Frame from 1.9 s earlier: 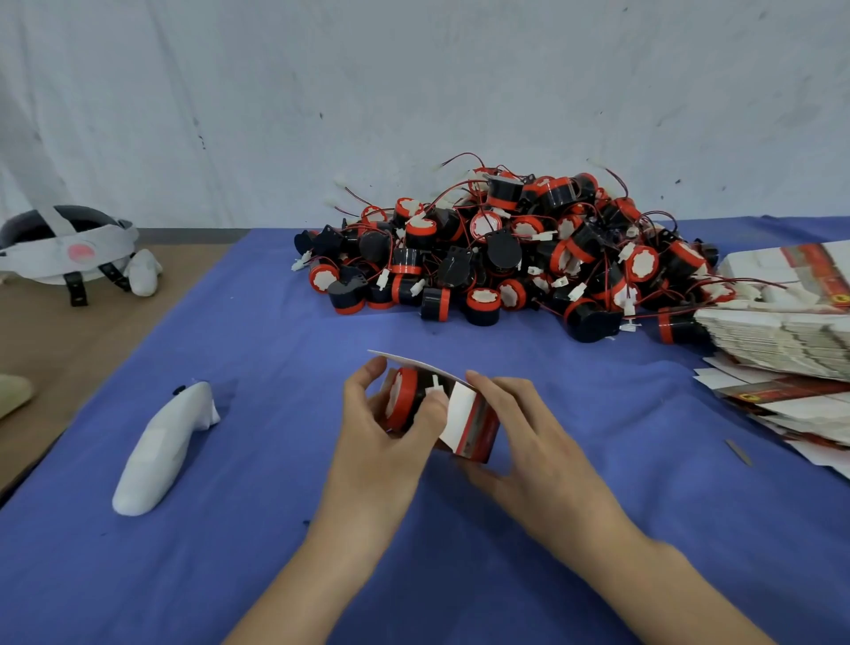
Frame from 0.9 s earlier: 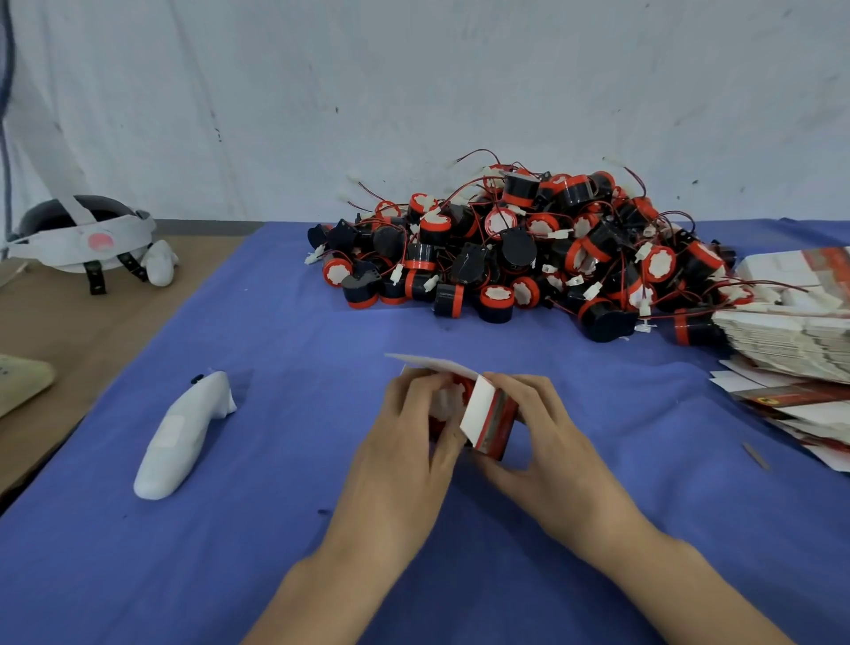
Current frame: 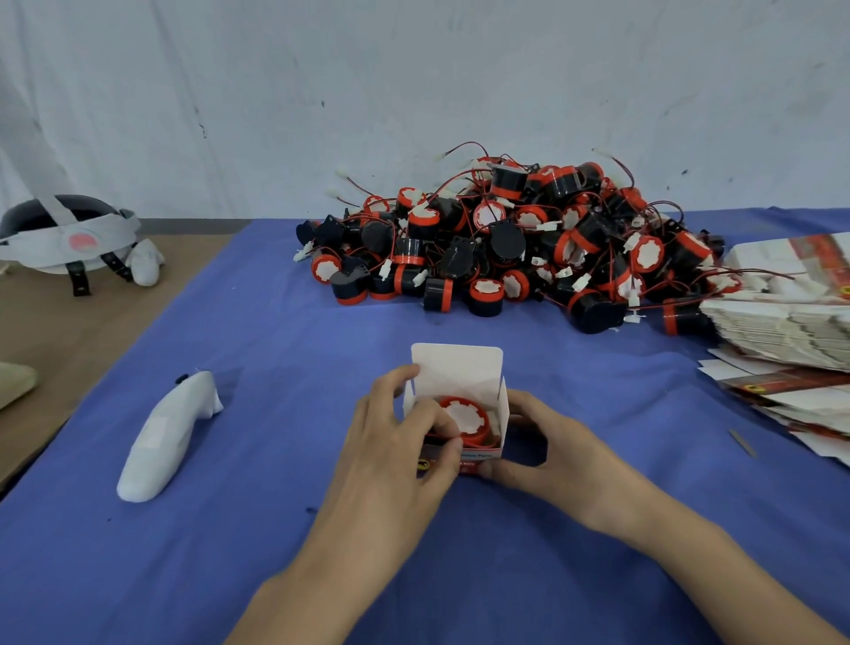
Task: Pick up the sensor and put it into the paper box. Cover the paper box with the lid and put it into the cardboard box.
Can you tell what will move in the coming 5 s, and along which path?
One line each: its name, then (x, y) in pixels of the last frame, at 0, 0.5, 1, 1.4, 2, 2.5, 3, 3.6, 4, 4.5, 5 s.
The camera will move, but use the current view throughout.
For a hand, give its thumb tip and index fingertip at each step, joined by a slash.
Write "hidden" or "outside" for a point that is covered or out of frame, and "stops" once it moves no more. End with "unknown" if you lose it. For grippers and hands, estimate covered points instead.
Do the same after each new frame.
red and white paper box: (460, 428) (465, 429) (462, 431) (463, 431) (466, 434) (468, 437) (469, 439) stops
left hand: (456, 448)/(453, 443) (453, 450)/(445, 448) (441, 439)/(419, 460) (442, 437)/(423, 449) (446, 439)/(440, 435) (455, 442)/(459, 430) (412, 418)/(435, 394) (425, 438)/(453, 420) (426, 438)/(455, 422) (430, 439)/(442, 410) (463, 467)/(470, 444)
right hand: (475, 466)/(475, 396) (482, 436)/(472, 394) (474, 419)/(453, 394) (477, 427)/(456, 400) (486, 422)/(456, 409) (480, 424)/(456, 407) (503, 439)/(515, 370) (502, 442)/(486, 417) (494, 450)/(477, 433) (492, 467)/(526, 464) (495, 473)/(486, 449)

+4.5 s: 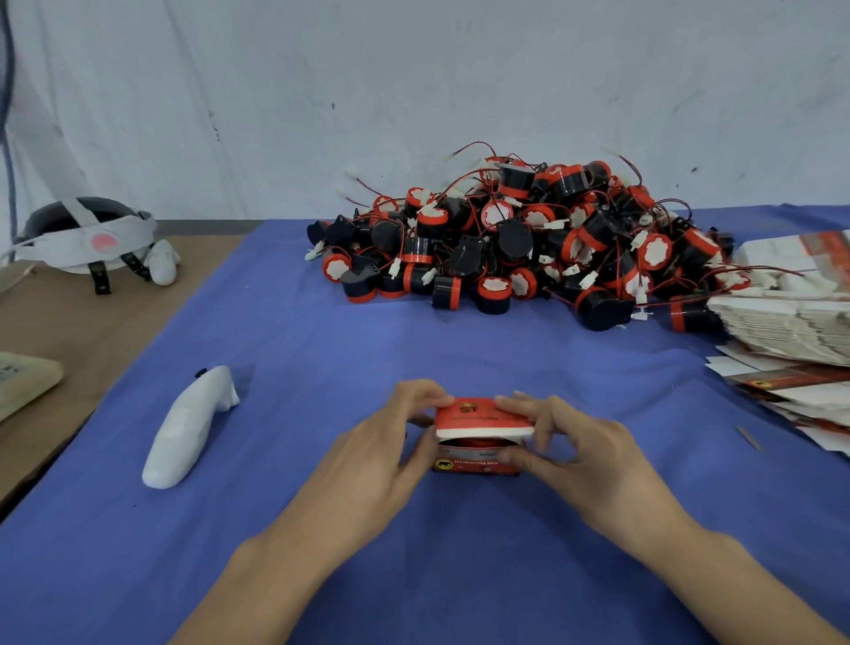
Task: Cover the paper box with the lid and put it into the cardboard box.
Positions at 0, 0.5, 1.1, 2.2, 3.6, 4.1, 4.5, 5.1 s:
left hand: (439, 430)/(451, 402) (472, 457)/(478, 435) (472, 456)/(474, 442) (474, 456)/(483, 417) (453, 442)/(468, 426) (444, 446)/(463, 438) (440, 449)/(464, 439) (445, 464)/(464, 447)
right hand: (499, 459)/(532, 454) (502, 462)/(494, 441) (499, 462)/(504, 449) (501, 462)/(490, 434) (519, 440)/(485, 407) (523, 452)/(483, 413) (515, 456)/(480, 417) (514, 458)/(478, 423)

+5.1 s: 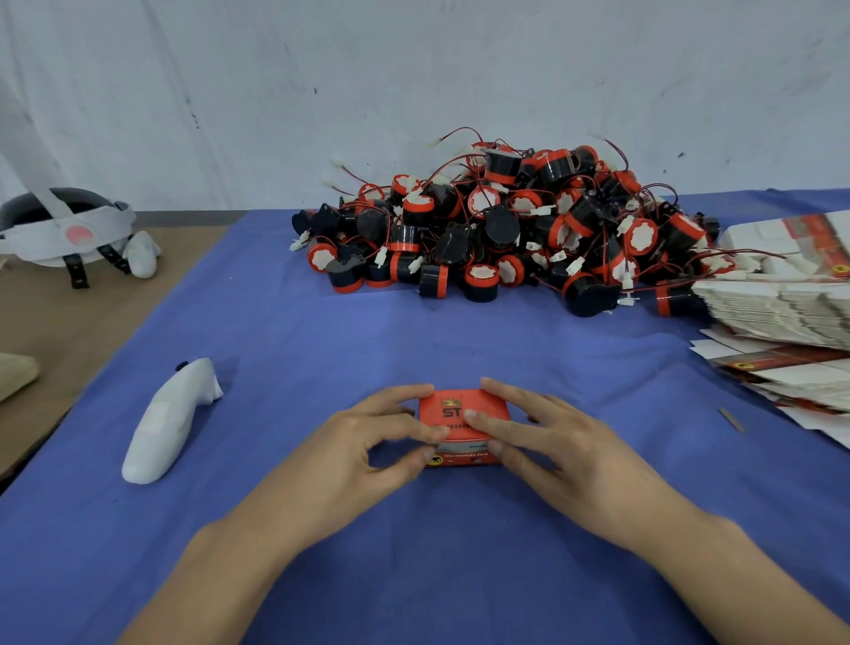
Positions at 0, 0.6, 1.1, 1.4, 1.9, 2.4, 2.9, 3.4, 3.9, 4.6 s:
red and white paper box: (464, 427) (464, 427) (461, 425) (470, 421) (471, 400) (468, 403) (459, 415) (467, 408) (480, 387) (499, 390)
left hand: (431, 451)/(449, 434) (454, 458)/(470, 420) (427, 409)/(435, 395) (462, 407)/(457, 416) (465, 343)/(461, 363) (426, 338)/(460, 381) (442, 337)/(449, 376) (404, 329)/(438, 353) (490, 347)/(466, 351) (466, 359)/(485, 349)
right hand: (498, 443)/(463, 409) (489, 441)/(486, 440) (491, 427)/(489, 429) (486, 409)/(465, 403) (485, 352)/(474, 369) (502, 359)/(477, 388) (487, 377)/(462, 392) (510, 360)/(477, 379) (528, 342)/(495, 365) (534, 343)/(499, 367)

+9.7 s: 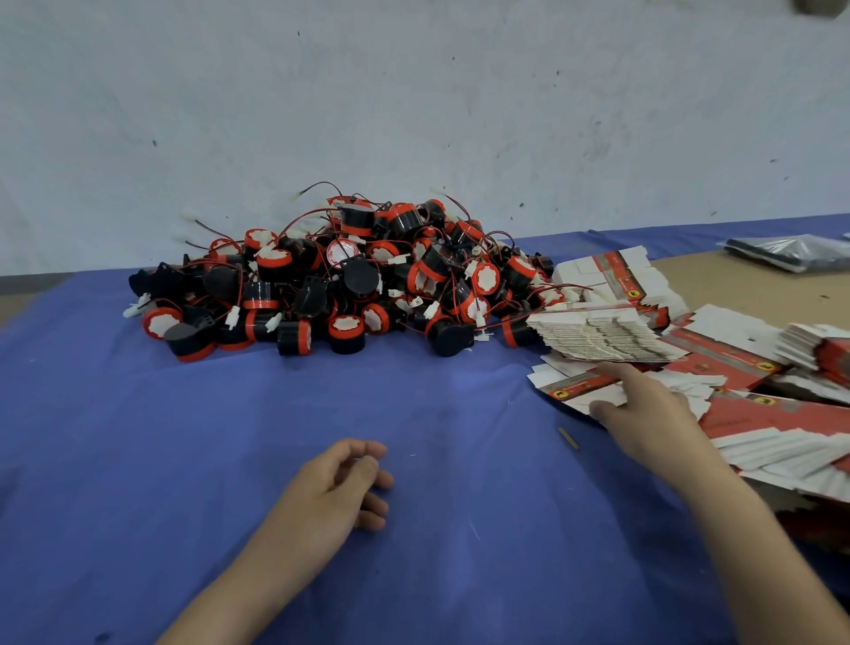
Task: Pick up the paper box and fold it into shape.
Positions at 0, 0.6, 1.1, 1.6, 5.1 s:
red and white paper box: (584, 386) (569, 373) (501, 319) (271, 404) (239, 489)
left hand: (367, 457)/(387, 455) (367, 456)/(387, 456) (349, 416)/(355, 396) (318, 430)/(327, 369) (275, 439)/(298, 375)
right hand: (595, 404)/(599, 365) (586, 364)/(581, 363) (544, 319)/(537, 311) (366, 386)/(366, 313) (330, 426)/(312, 410)

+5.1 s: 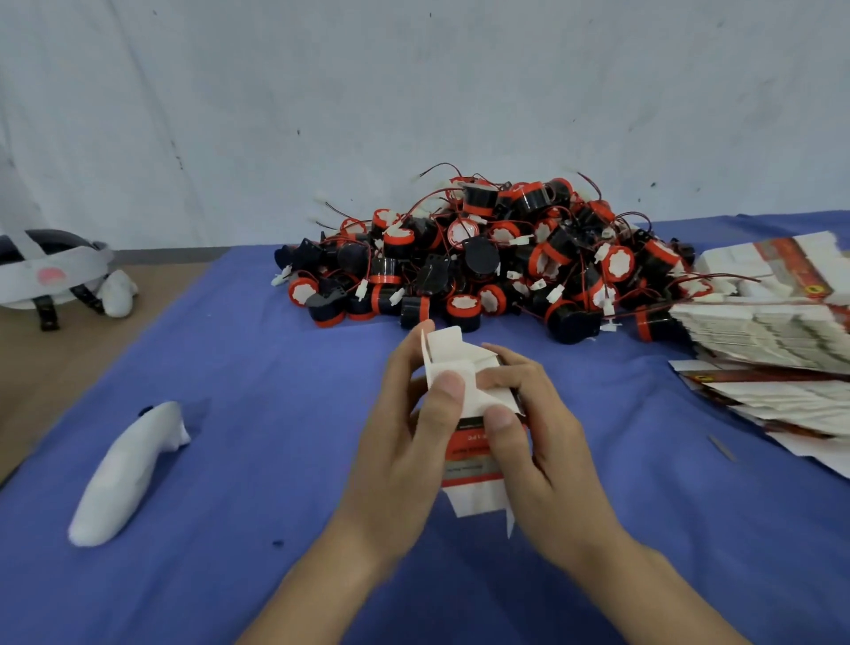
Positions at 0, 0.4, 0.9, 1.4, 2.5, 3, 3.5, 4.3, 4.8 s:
red and white paper box: (470, 428) (458, 437) (472, 423) (483, 418) (449, 388) (464, 395) (454, 371) (468, 377) (466, 379)
left hand: (458, 393)/(459, 340) (433, 424)/(445, 399) (452, 379)/(471, 345) (486, 403)/(478, 358) (479, 415)/(491, 423) (443, 477)/(481, 452) (432, 393)/(439, 351) (445, 421)/(466, 394) (403, 390)/(420, 358)
right hand: (493, 391)/(468, 374) (449, 446)/(454, 360) (453, 442)/(463, 371) (457, 450)/(484, 338) (470, 455)/(471, 351) (480, 450)/(470, 375) (494, 430)/(495, 365) (495, 407)/(484, 376) (568, 333)/(566, 311)

